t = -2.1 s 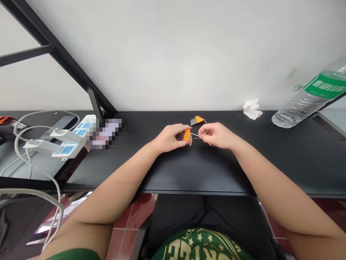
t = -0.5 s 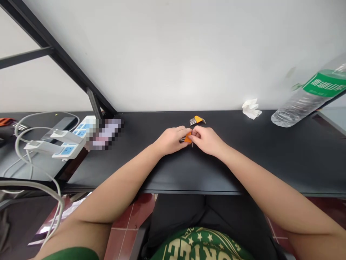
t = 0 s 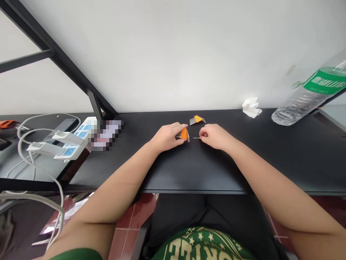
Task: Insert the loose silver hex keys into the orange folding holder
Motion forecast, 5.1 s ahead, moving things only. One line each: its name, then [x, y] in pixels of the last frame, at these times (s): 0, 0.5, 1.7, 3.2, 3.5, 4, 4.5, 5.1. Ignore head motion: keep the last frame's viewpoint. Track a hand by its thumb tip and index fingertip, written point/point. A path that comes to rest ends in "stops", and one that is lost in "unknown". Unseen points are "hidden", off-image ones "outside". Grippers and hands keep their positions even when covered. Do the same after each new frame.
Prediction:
orange hex key holder: [184, 134] [183, 133] [185, 134] [187, 138] [186, 136] [187, 135] [188, 136] [189, 139]
small silver hex key: [197, 138] [197, 138] [193, 131] hidden hidden hidden hidden hidden
left hand: [185, 138]/[188, 126] [184, 138]/[187, 125] [186, 138]/[190, 127] [186, 141]/[192, 133] [186, 142]/[189, 127] [188, 141]/[190, 129] [188, 143]/[191, 130] [190, 144]/[193, 132]

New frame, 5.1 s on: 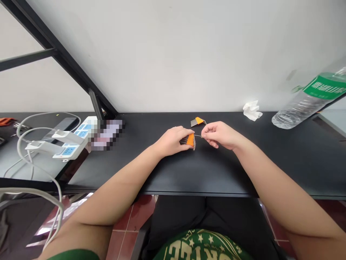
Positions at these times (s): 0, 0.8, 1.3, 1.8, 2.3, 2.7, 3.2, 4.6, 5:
orange hex key holder: [190, 140] [191, 140] [191, 137] [191, 140] [187, 135] [186, 135] [185, 134] [181, 132] [181, 132]
left hand: [192, 145]/[194, 134] [192, 145]/[195, 134] [191, 143]/[195, 133] [191, 143]/[196, 133] [187, 140]/[189, 130] [188, 138]/[187, 133] [187, 138]/[184, 135] [183, 137]/[180, 133] [184, 136]/[179, 134]
right hand: [202, 138]/[204, 138] [203, 138]/[204, 138] [195, 132]/[196, 133] [191, 135]/[196, 136] [187, 139]/[188, 136] [191, 136]/[194, 142] [196, 133]/[193, 135] [209, 133]/[210, 134] [211, 131]/[213, 133]

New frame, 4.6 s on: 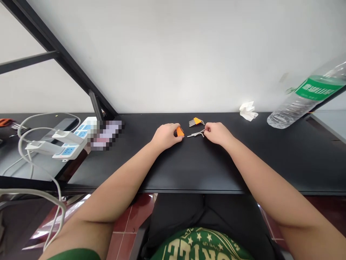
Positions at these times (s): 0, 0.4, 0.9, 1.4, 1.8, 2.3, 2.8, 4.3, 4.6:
orange hex key holder: [180, 132] [180, 132] [180, 133] [185, 133] [188, 134] [187, 134] [180, 130] stops
left hand: [182, 136]/[179, 133] [182, 136]/[178, 134] [182, 136]/[182, 128] [186, 138]/[186, 128] [187, 138]/[190, 131] [188, 139]/[188, 130] [183, 134]/[181, 128] stops
right hand: [206, 133]/[208, 134] [209, 131]/[211, 133] [200, 137]/[199, 137] [190, 135]/[193, 133] [190, 130]/[189, 132] [197, 130]/[196, 131] [205, 127]/[205, 128] [204, 134]/[202, 138] [204, 132]/[201, 135]

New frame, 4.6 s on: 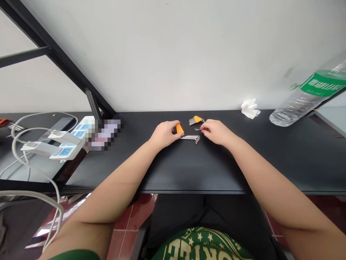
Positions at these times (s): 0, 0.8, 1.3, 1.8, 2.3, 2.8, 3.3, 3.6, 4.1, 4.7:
bunch of silver hex keys: [191, 137] [191, 137] [191, 137] [191, 137] [190, 138] [188, 139] [187, 139] [185, 138] [198, 130] [196, 129]
right hand: [204, 130]/[201, 133] [210, 139]/[210, 138] [207, 133]/[207, 133] [201, 136]/[201, 136] [198, 135]/[196, 139] [196, 133]/[195, 134] [197, 135]/[195, 138] [191, 141]/[193, 140] [205, 131]/[204, 129] [201, 135]/[202, 137]

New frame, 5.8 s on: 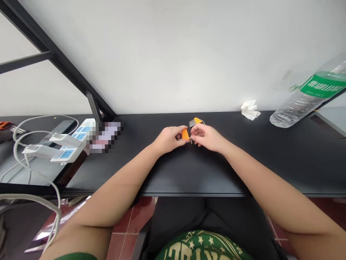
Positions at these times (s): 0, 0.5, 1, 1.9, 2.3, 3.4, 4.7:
right hand: [192, 137]/[192, 135] [205, 131]/[203, 133] [199, 136]/[201, 138] [200, 130]/[198, 134] [194, 141]/[189, 139] [207, 137]/[208, 136] [208, 130]/[207, 132]

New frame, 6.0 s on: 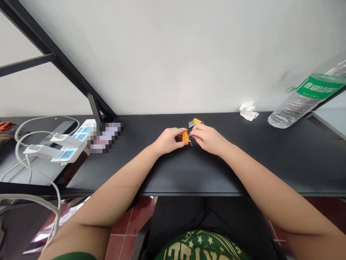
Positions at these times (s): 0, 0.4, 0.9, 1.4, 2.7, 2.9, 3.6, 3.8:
orange hex key holder: [185, 137] [186, 138] [185, 138] [184, 137] [185, 137] [185, 137] [182, 131] [182, 130]
silver hex key: hidden hidden [202, 135] [192, 134] [190, 134] [192, 135] [199, 132] [198, 132]
left hand: [187, 143]/[189, 134] [187, 145]/[190, 134] [186, 145]/[189, 133] [186, 143]/[188, 133] [187, 144]/[189, 134] [187, 145]/[189, 134] [187, 138]/[187, 127] [187, 138]/[186, 125]
right hand: [195, 136]/[192, 140] [207, 126]/[205, 127] [208, 141]/[208, 140] [200, 134]/[199, 137] [196, 134]/[195, 137] [195, 137]/[195, 136] [205, 132]/[204, 135] [202, 129]/[199, 126]

